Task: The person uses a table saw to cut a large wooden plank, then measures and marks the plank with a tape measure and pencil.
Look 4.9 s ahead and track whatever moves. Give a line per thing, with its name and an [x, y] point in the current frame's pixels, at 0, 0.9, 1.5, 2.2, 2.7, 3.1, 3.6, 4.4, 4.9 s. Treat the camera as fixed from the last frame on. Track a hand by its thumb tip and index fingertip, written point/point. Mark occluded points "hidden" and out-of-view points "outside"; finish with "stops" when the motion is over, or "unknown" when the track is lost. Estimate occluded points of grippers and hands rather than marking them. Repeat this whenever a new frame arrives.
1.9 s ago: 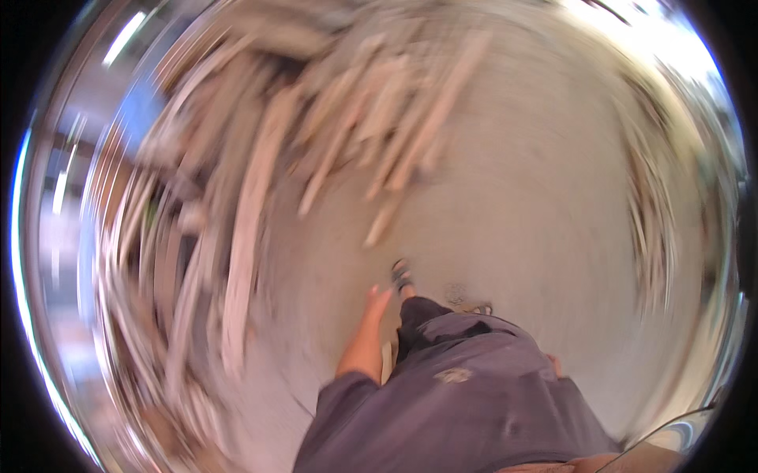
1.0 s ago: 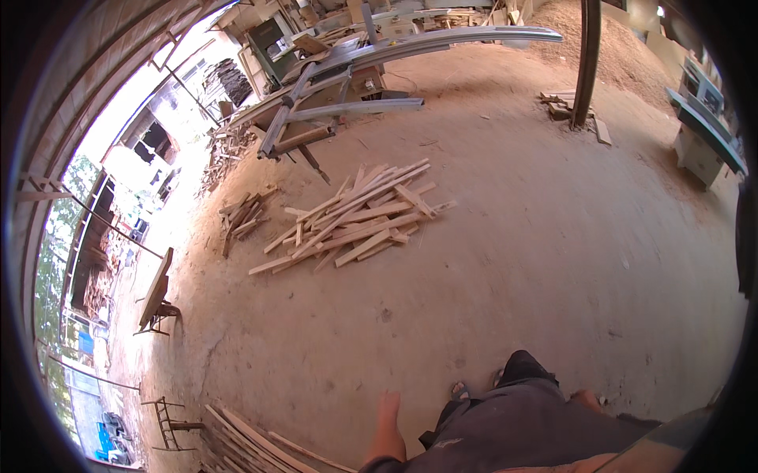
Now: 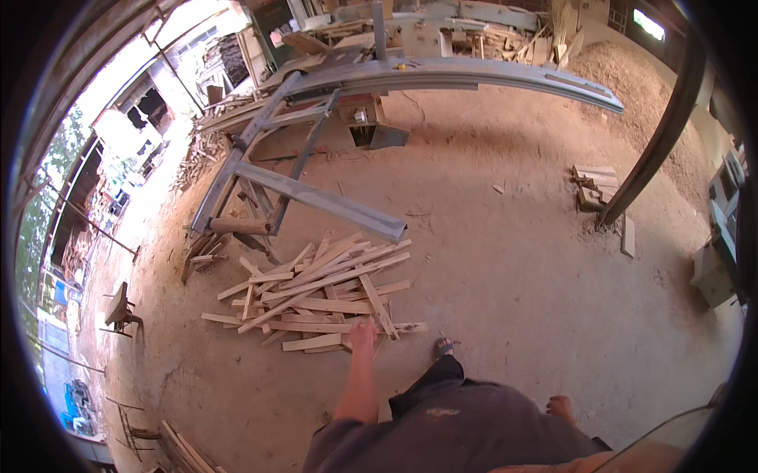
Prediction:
large wooden plank: [304, 43] [304, 43] [304, 43] [304, 43] [304, 43] [304, 43] [289, 42] [299, 42] [308, 49]
left hand: [363, 326]/[359, 325] [340, 228]/[323, 247] [314, 264]/[298, 272] [294, 154]/[280, 156] [288, 105]/[278, 109] stops
right hand: [542, 407]/[540, 404] [516, 179]/[516, 179] [425, 122]/[422, 123] [381, 73]/[381, 73] [348, 30]/[348, 29] [301, 33]/[300, 27] [292, 39]/[292, 34] [308, 37]/[305, 34] [316, 47]/[313, 43]

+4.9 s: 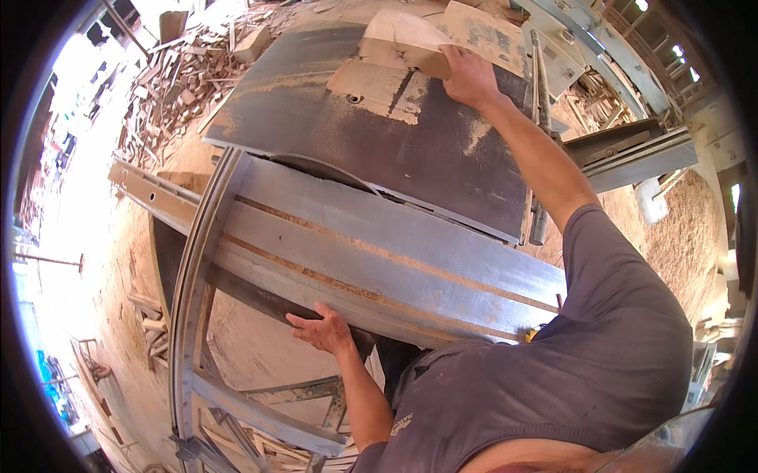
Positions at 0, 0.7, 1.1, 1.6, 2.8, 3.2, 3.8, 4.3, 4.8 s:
large wooden plank: [405, 41] [419, 57] [424, 49] [419, 56] [497, 251] [496, 316] [437, 433] [438, 461] outside
left hand: [316, 306]/[287, 318] [479, 108]/[476, 110] [459, 56]/[447, 63] [450, 82]/[431, 90] [512, 360]/[508, 347] [496, 428]/[498, 415] outside outside outside
right hand: [450, 74]/[444, 49] [466, 89]/[465, 71] [471, 81]/[473, 62] [462, 85]/[453, 89] [530, 350]/[521, 335] [511, 416]/[509, 396] [481, 450]/[467, 445] [471, 443]/[461, 434] outside

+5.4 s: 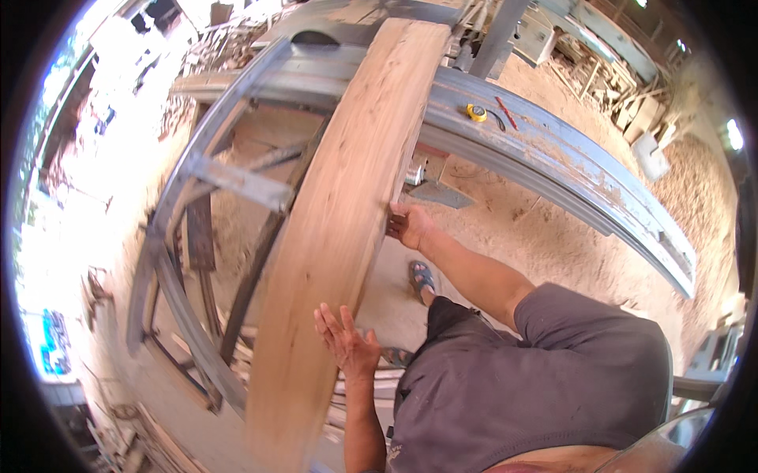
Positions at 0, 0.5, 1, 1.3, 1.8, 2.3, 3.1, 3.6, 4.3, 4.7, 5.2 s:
large wooden plank: [338, 225] [343, 202] [314, 182] [292, 189] [319, 222] [327, 219] [339, 212] [309, 205] [292, 246] stops
yellow tape measure: [476, 112] [476, 112] [476, 112] [476, 112] [476, 112] [476, 112] [476, 112] [476, 112] [402, 163] [350, 226] [310, 170]
left hand: [368, 333]/[343, 307] [352, 313]/[339, 281] [237, 332]/[232, 304] [225, 325]/[220, 306] [218, 331]/[209, 323] [302, 400]/[299, 401] [258, 373]/[261, 367] [258, 358]/[266, 353] [390, 181]/[382, 180] [351, 231]/[339, 228] [220, 420]/[224, 421]
right hand: [391, 205]/[382, 205] [374, 198]/[375, 204] [352, 188]/[364, 190] [337, 174]/[318, 179] [339, 220]/[345, 225] [387, 175]/[390, 177] [356, 157]/[356, 157] [445, 128]/[446, 109] [413, 168]/[400, 158] [359, 236]/[344, 231] [381, 124]/[385, 125]

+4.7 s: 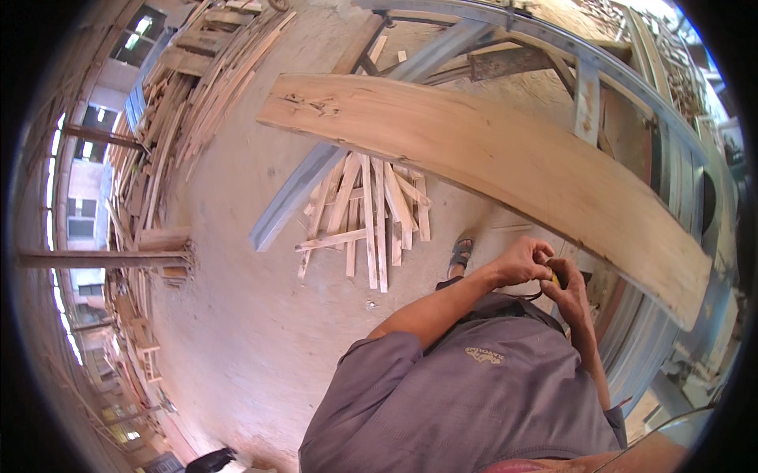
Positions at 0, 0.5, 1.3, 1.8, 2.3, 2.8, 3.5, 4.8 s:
large wooden plank: [509, 160] [509, 160] [509, 160] [545, 187] [539, 201] [544, 211] [547, 215] [557, 194]
yellow tape measure: [554, 279] [622, 272] [576, 186] [681, 263] [690, 272] [691, 275] [694, 273] [672, 278]
left hand: [548, 275]/[550, 259] [315, 115]/[315, 120] [408, 211]/[395, 204] [486, 196]/[476, 203] [510, 194]/[513, 189] [490, 180]/[490, 178] [498, 187]/[493, 185] [495, 181]/[494, 177]
right hand: [544, 286]/[549, 266] [634, 298]/[633, 301] [577, 189]/[577, 186] [680, 261]/[679, 262] [692, 272]/[691, 272] [692, 274]/[692, 276] [697, 273]/[697, 275] [676, 279]/[679, 279]

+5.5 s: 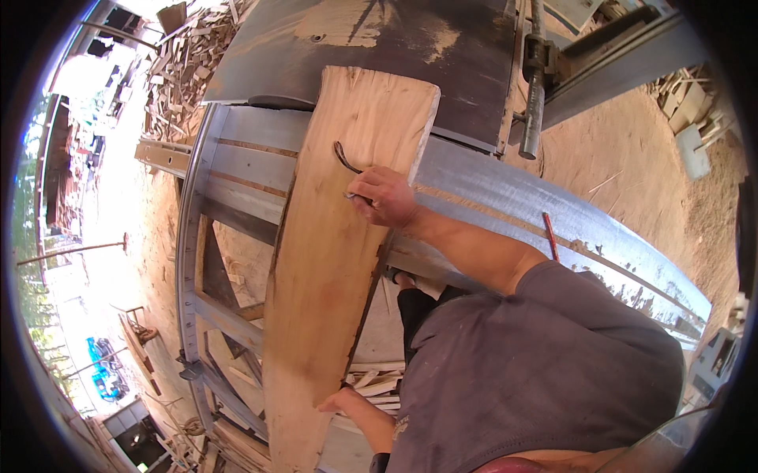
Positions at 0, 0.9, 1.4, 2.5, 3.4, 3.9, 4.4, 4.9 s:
large wooden plank: [326, 254] [327, 267] [328, 279] [331, 252] [326, 263] [316, 267] [311, 290] [340, 314]
short wooden offcut: hidden hidden [400, 112] [400, 112] [448, 119] [539, 178] [600, 228] hidden
yellow tape measure: [361, 197] [363, 200] [367, 199] [522, 273] stops
metal sliding saw table: [497, 219] [496, 197] [499, 200] [491, 223] [506, 223] [518, 233] [512, 232] [567, 268]
left hand: [316, 403]/[316, 392] [319, 403]/[324, 391] [323, 407]/[333, 395] [324, 404]/[333, 391] [326, 408]/[332, 393] [323, 402]/[330, 390] [323, 402]/[329, 391] [353, 395]/[357, 385]
right hand: [357, 197]/[356, 193] [355, 195]/[354, 193] [359, 193]/[359, 190] [479, 100]/[473, 98] [470, 118]/[475, 120] [536, 165]/[538, 145] [597, 212]/[603, 198] [688, 180]/[670, 135]

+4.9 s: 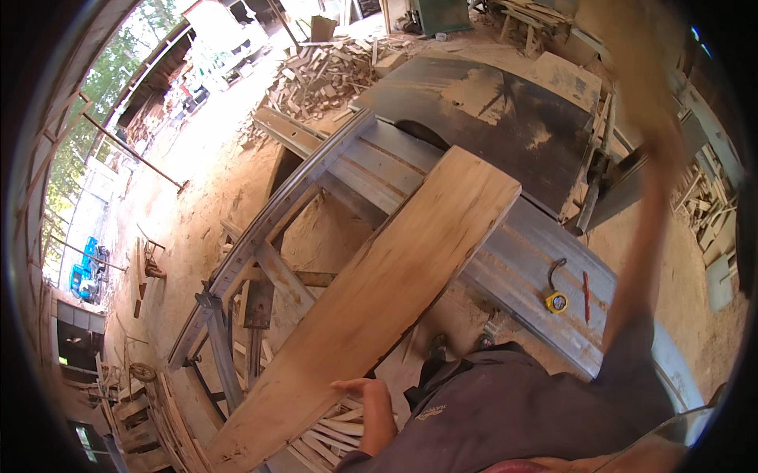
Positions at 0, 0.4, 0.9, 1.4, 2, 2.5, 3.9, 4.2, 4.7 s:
large wooden plank: [361, 307] [365, 312] [377, 276] [367, 291] [352, 317] [334, 339] [285, 421] [286, 422] [348, 378]
yellow tape measure: [555, 303] [561, 298] [567, 292] hidden hidden hidden hidden hidden [568, 454]
red pencil: [586, 297] [586, 297] [586, 297] [618, 318] hidden hidden hidden hidden hidden
left hand: [332, 386]/[338, 385] [331, 385]/[344, 372] [316, 382]/[329, 367] [320, 377]/[328, 362] [324, 373]/[333, 361] [328, 369]/[346, 363] [271, 459]/[276, 450] [272, 460]/[276, 451] outside
right hand: [664, 176]/[653, 157] [369, 287]/[344, 271] [539, 299]/[549, 279] [597, 320]/[604, 310] [641, 370]/[642, 368] [651, 360]/[657, 354] [298, 351]/[292, 346] [288, 362]/[289, 357] [312, 391]/[301, 385]

